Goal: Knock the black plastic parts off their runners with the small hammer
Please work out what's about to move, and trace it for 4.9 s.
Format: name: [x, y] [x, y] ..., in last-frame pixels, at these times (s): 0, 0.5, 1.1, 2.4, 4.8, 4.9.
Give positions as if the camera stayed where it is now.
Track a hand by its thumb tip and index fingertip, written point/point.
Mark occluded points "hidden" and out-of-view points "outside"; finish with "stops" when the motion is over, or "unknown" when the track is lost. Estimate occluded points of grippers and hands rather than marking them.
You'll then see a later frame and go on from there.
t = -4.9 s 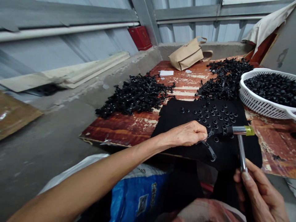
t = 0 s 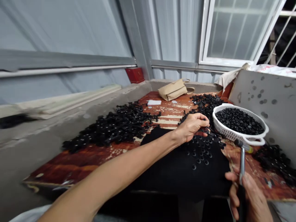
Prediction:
small hammer with yellow and black head: hidden [259, 166] [255, 177] [220, 184] hidden [215, 176]
black plastic runner with parts: [207, 130] [233, 156] [219, 190] [190, 220] [180, 155] [180, 155]
left hand: [209, 124]/[209, 122] [230, 144]/[230, 142] [220, 177]/[214, 178] [193, 213]/[194, 212] [182, 152]/[175, 151] [183, 151]/[174, 151]

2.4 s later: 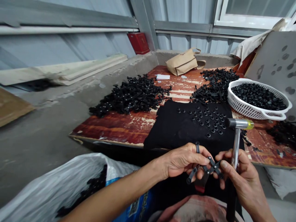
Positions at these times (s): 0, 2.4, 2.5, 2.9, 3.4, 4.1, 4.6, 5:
small hammer with yellow and black head: [236, 146] hidden [228, 142] [221, 130] [229, 137] [228, 137] [223, 135] [214, 125]
black plastic runner with parts: [208, 168] [195, 123] stops
left hand: [212, 163]/[211, 164] [196, 121]/[190, 119] [196, 121]/[189, 119] stops

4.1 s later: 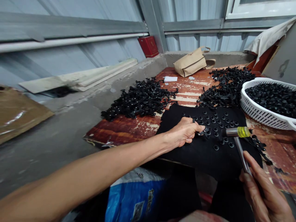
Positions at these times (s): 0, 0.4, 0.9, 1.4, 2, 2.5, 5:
small hammer with yellow and black head: [241, 153] [236, 151] [225, 137] [236, 133] [241, 132] [246, 143] hidden
right hand: [244, 180]/[246, 157] [245, 177]/[242, 153] [245, 168]/[232, 141] [248, 164]/[240, 137] [247, 161]/[239, 135] [245, 163]/[246, 145] unknown

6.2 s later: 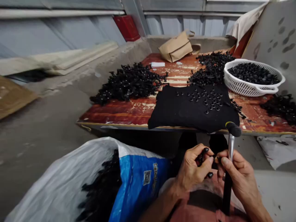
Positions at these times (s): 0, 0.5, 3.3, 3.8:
small hammer with yellow and black head: [230, 149] [225, 143] hidden hidden
black plastic runner with parts: [206, 157] [207, 152] [183, 114] [184, 114]
left hand: [212, 157]/[213, 159] [213, 152]/[213, 155] [188, 105]/[184, 110] [188, 105]/[185, 109]
right hand: [222, 156]/[219, 156] [218, 150]/[216, 152] unknown

